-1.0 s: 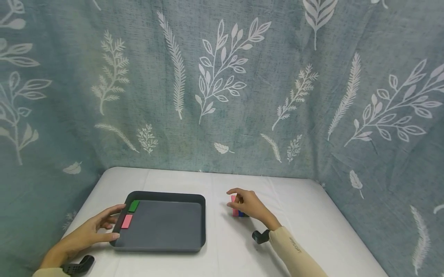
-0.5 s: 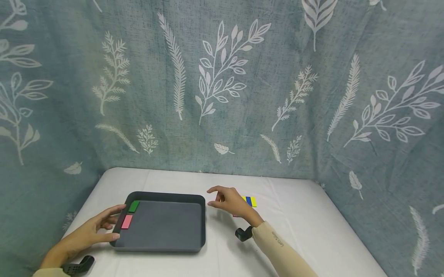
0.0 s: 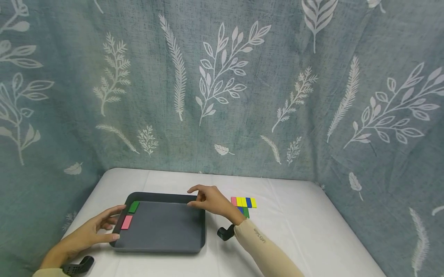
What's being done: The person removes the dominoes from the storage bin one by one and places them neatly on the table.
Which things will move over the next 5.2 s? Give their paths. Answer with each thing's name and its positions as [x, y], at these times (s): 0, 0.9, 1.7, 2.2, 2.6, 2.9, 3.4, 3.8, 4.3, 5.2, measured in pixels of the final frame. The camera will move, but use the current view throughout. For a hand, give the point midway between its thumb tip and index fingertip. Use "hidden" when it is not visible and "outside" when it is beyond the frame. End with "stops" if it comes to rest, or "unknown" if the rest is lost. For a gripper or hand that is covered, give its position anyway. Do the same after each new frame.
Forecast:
green domino: [134, 207] [134, 207] [134, 207] [134, 207] [134, 207] [134, 207] [133, 208] [133, 208] [138, 203] [160, 195]
right hand: [195, 197] [167, 204] [154, 206] [151, 208] [149, 206] [144, 205] [143, 206] [143, 206] [148, 200] [169, 193]

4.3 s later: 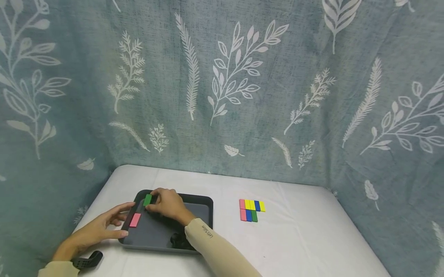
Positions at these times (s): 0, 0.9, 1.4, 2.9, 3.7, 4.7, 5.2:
green domino: [147, 200] [170, 193] [183, 194] [222, 199] [239, 204] [258, 212] [263, 216]
right hand: [157, 198] [178, 192] [191, 193] [228, 197] [245, 203] [263, 210] [268, 214]

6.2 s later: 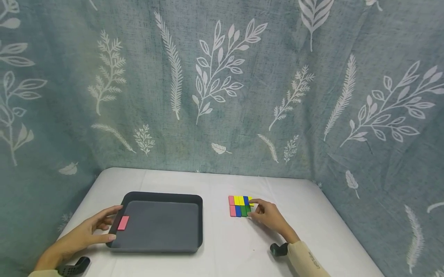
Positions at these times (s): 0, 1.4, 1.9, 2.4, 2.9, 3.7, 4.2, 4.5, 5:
pink domino: [123, 223] [123, 223] [123, 223] [123, 223] [123, 223] [123, 223] [123, 220] [124, 218] [127, 215]
right hand: [253, 206] [195, 193] [172, 197] [158, 201] [145, 209] [134, 214] [135, 215] [135, 215] [137, 211]

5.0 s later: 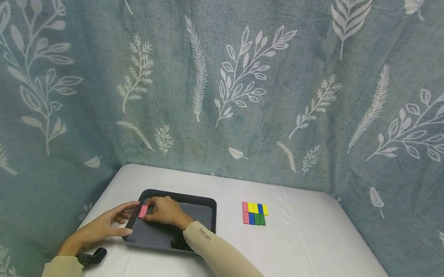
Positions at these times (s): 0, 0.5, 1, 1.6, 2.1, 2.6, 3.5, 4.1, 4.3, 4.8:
pink domino: [143, 212] [148, 208] [160, 203] [176, 200] [190, 201] [204, 201] [232, 205] [250, 211] [253, 213] [262, 218]
right hand: [153, 209] [157, 206] [169, 201] [184, 199] [198, 201] [212, 200] [238, 205] [256, 210] [258, 212] [267, 217]

